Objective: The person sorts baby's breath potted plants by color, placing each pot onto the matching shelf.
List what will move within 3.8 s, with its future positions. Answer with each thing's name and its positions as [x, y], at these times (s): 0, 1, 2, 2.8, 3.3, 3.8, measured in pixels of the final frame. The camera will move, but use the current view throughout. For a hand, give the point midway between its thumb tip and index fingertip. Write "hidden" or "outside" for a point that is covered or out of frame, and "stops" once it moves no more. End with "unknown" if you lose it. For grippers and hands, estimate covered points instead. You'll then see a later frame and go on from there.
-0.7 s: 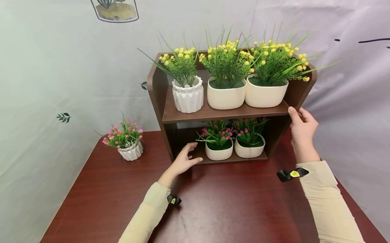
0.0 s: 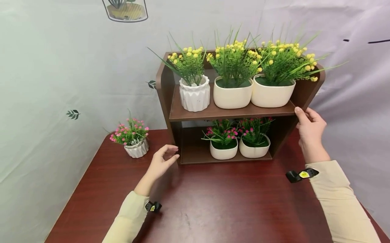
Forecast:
pink flowers in ribbed white pot: [134, 141] [134, 141] [135, 141] [137, 144] [137, 150] [139, 153]
left hand: [174, 153] [121, 148] [126, 139] [128, 143] [131, 148] [133, 152]

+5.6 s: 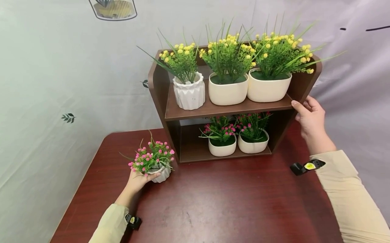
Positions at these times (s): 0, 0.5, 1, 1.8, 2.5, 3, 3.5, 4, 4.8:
pink flowers in ribbed white pot: [155, 164] hidden hidden [190, 162] [194, 157] [196, 156] [196, 155] [195, 152] [192, 147]

